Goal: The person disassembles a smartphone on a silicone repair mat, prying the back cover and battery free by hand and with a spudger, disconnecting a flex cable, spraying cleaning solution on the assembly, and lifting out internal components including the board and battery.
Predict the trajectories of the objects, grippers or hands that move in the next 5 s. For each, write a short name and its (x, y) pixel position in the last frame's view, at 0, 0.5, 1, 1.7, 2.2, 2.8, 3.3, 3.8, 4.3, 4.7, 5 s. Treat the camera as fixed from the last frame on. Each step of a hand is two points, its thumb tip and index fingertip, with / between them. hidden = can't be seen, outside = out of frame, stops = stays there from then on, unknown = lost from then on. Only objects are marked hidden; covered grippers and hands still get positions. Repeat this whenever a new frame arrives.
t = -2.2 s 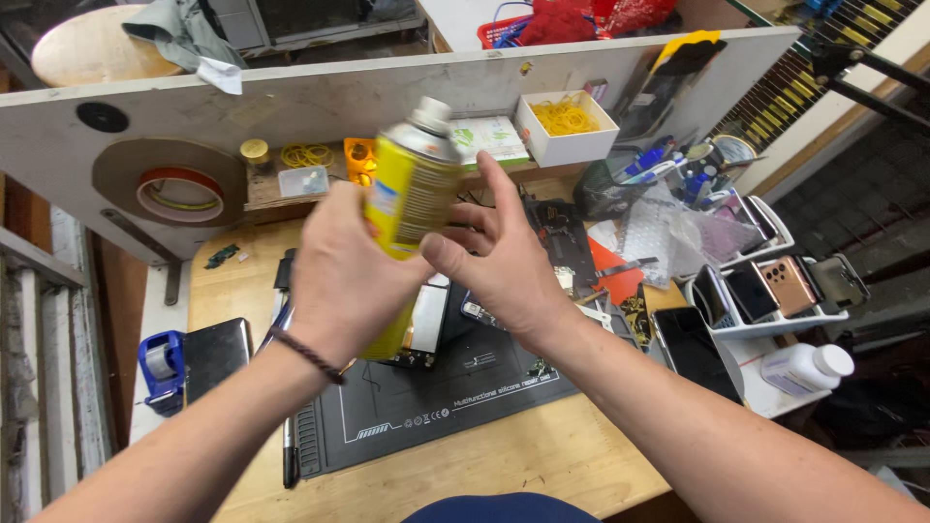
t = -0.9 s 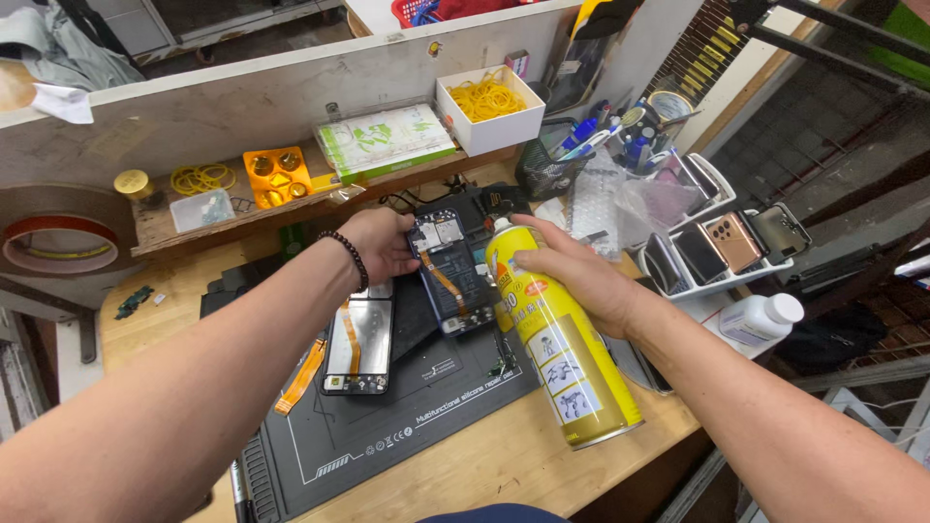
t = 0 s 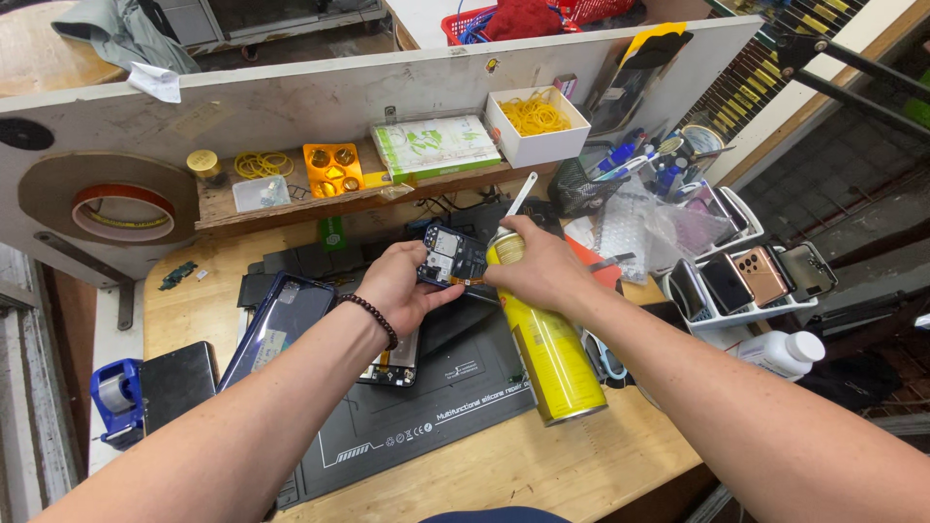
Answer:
yellow spray can: (548, 331) (543, 341) (544, 342) (575, 300) (367, 247) (113, 247) (113, 264) stops
phone frame with black battery and orange flex cable: (456, 257) (464, 260) (464, 260) (478, 279) (476, 278) (472, 277) (472, 277) (481, 269) stops
flat metal pry tool: (517, 200) (527, 202) (528, 203) (521, 247) (524, 236) (524, 236) (524, 236) (504, 297) stops
left hand: (421, 246)/(432, 241) (433, 251)/(440, 243) (433, 253)/(441, 244) (431, 232)/(423, 234) (402, 298)/(392, 248) (182, 275)/(110, 267) (197, 337)/(165, 331) (487, 310)/(460, 279) (484, 319)/(460, 286) stops
right hand: (491, 279)/(509, 223) (489, 280)/(512, 229) (489, 282)/(513, 232) (553, 242)/(604, 177) (347, 232)/(381, 108) (495, 242)/(496, 235) (515, 295)/(521, 288) (503, 304)/(515, 278) (506, 302)/(514, 301) (508, 316)/(525, 326) (507, 315)/(524, 314)

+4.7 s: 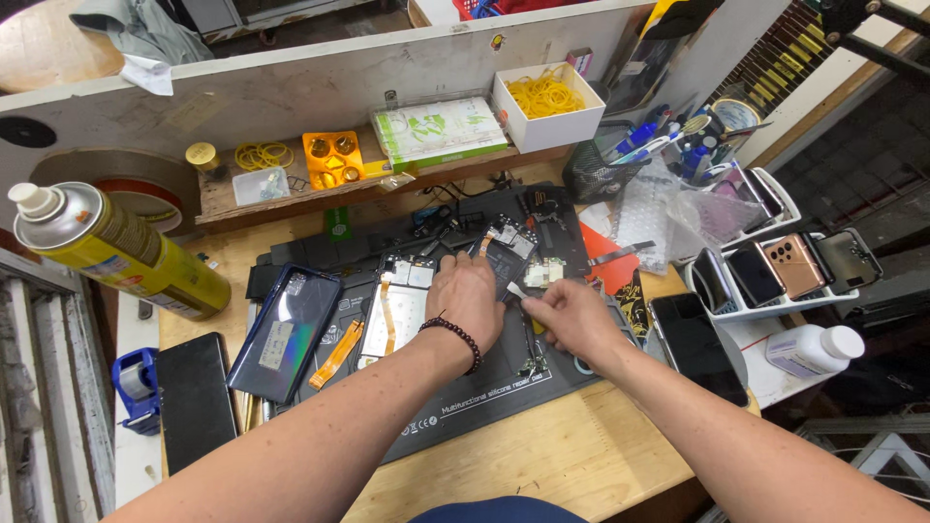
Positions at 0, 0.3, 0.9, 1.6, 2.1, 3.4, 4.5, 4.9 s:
flat metal pry tool: (520, 293) (519, 291) hidden hidden (524, 294) (541, 243) (495, 245) (480, 246)
right hand: (526, 303)/(543, 313) (524, 302)/(543, 301) (527, 300)/(540, 288) (526, 290)/(536, 283) (527, 304)/(538, 305) (555, 259)/(560, 252) (518, 234)/(515, 231) (491, 239)/(491, 228)

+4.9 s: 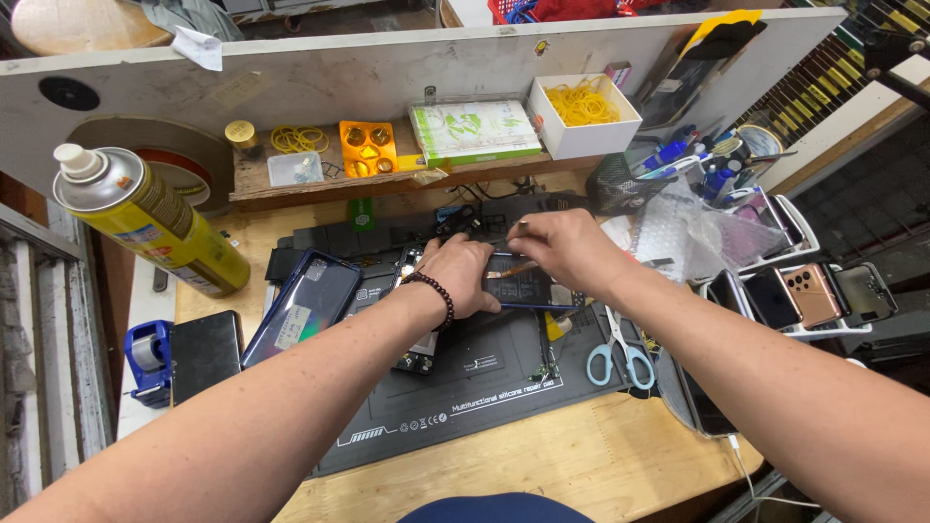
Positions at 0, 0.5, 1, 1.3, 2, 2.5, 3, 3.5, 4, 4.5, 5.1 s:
flat metal pry tool: (511, 251) (535, 224) (519, 257) (544, 221) (526, 243) (539, 230) (536, 221) (521, 234) (532, 217) (546, 228) (567, 234)
right hand: (513, 245)/(513, 234) (525, 240)/(531, 240) (527, 257)/(530, 252) (530, 219)/(532, 230) (522, 243)/(521, 242) (534, 218)/(531, 231) (524, 234)/(520, 237) (513, 253)/(519, 249) (523, 226)/(524, 231) (537, 233)/(535, 236) (554, 238)/(552, 239)

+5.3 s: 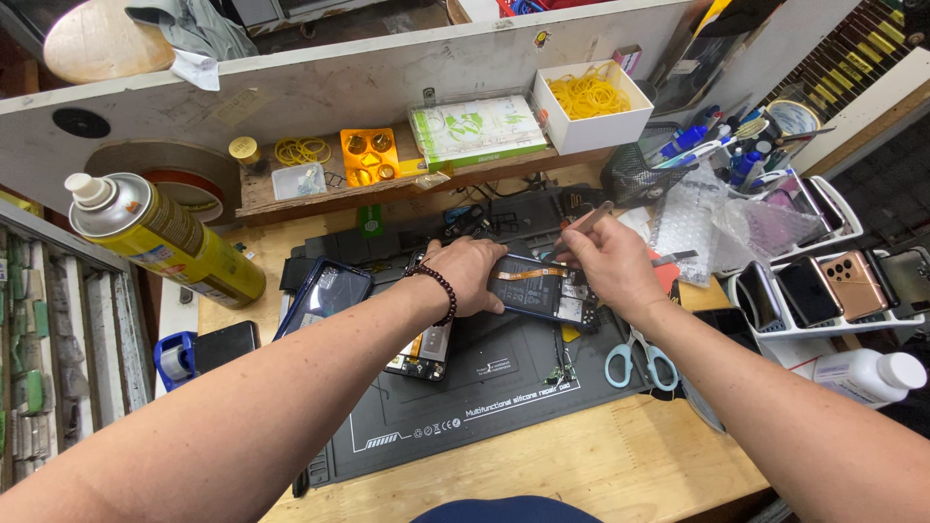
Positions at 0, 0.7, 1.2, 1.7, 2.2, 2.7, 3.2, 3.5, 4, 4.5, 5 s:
flat metal pry tool: (583, 228) (566, 223) (563, 222) (561, 208) (551, 208) (551, 218) (523, 234) (524, 209) (531, 222) (540, 215) (552, 200)
left hand: (498, 315)/(502, 252) (497, 316)/(502, 253) (497, 316)/(502, 254) (497, 317)/(502, 253) (497, 316)/(501, 255) (500, 315)/(499, 247) (499, 315)/(483, 260) (499, 315)/(479, 258) (500, 316)/(488, 261) (498, 314)/(492, 257) (497, 311)/(495, 257)
right hand: (567, 235)/(565, 234) (554, 220)/(559, 232) (552, 227)/(557, 239) (545, 230)/(552, 238) (542, 226)/(548, 238) (533, 231)/(533, 225) (521, 245)/(522, 237) (515, 227)/(519, 226) (517, 240)/(524, 235) (525, 229)/(530, 229) (532, 218)/(535, 221)

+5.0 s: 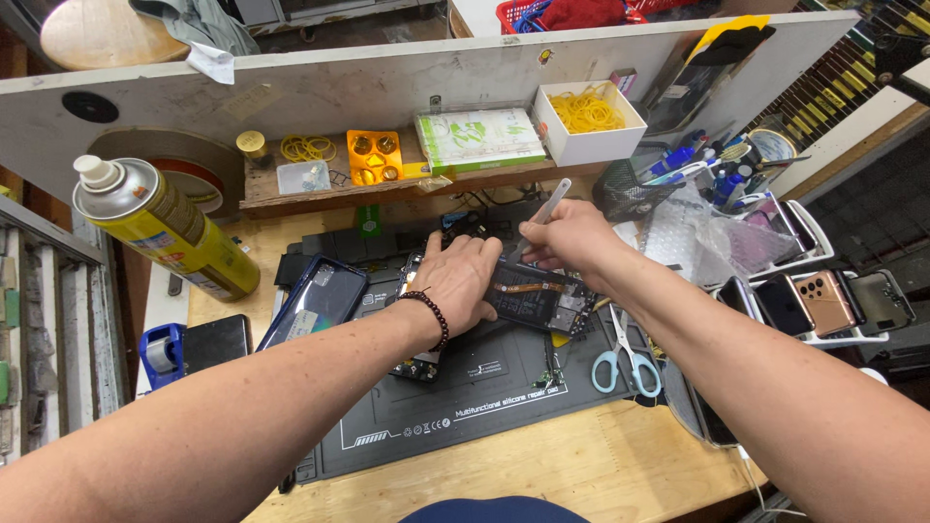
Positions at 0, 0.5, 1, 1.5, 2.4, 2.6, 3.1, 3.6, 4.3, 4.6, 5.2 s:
phone frame with black battery and orange flex cable: (526, 296) (530, 297) (531, 301) (532, 300) (523, 292) (522, 292) (526, 292) (526, 291) (518, 272) (519, 269) (523, 265)
flat metal pry tool: (545, 212) (546, 222) (548, 225) (547, 226) (553, 224) (561, 220) (592, 262) (603, 266) (558, 285) (551, 290) (521, 280)
left hand: (489, 316)/(490, 264) (490, 317)/(493, 266) (489, 318)/(492, 273) (490, 318)/(493, 273) (492, 317)/(483, 272) (492, 319)/(482, 273) (492, 318)/(497, 261) (494, 318)/(497, 255) (502, 322)/(468, 274) (506, 325)/(469, 269) (515, 322)/(475, 265)
right hand: (525, 228)/(528, 232) (527, 232)/(530, 237) (528, 236)/(530, 241) (531, 235)/(533, 239) (544, 224)/(562, 189) (572, 234)/(558, 227) (566, 275)/(561, 289) (582, 273)/(574, 283) (545, 285)/(534, 282) (531, 289)/(524, 286) (517, 284)/(515, 283)

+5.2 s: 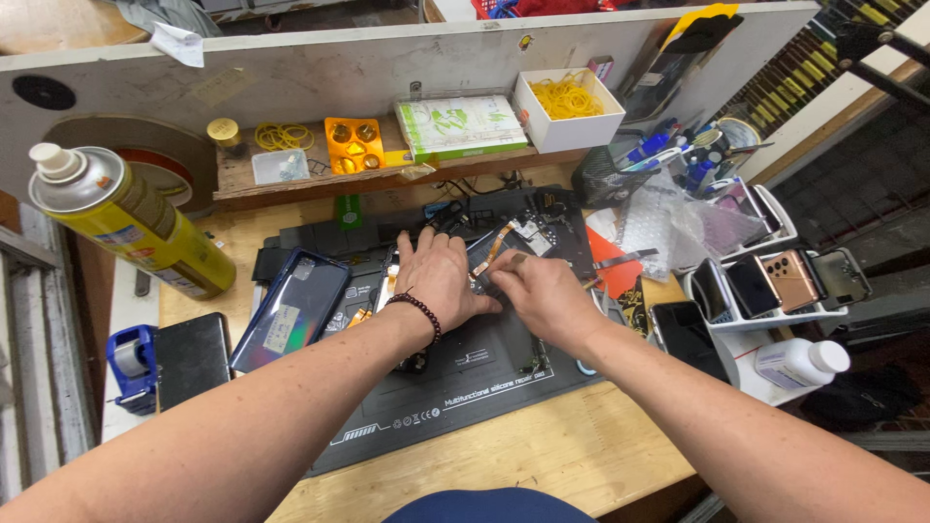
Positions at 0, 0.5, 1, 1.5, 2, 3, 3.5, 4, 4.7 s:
flat metal pry tool: (501, 269) (518, 266) (523, 262) (529, 261) (530, 260) (477, 297) (574, 243) (535, 252) hidden
left hand: (496, 311)/(455, 256) (502, 310)/(453, 254) (506, 309)/(454, 257) (505, 310)/(454, 257) (506, 311)/(453, 257) (479, 304)/(480, 245) (504, 301)/(483, 253) (505, 306)/(479, 259) (502, 305)/(476, 259)
right hand: (498, 273)/(496, 272) (532, 265)/(514, 261) (512, 264)/(504, 269) (515, 266)/(508, 271) (516, 264)/(509, 268) (488, 304)/(484, 292) (548, 244)/(544, 250) (535, 242)/(533, 252) (541, 248)/(539, 253)

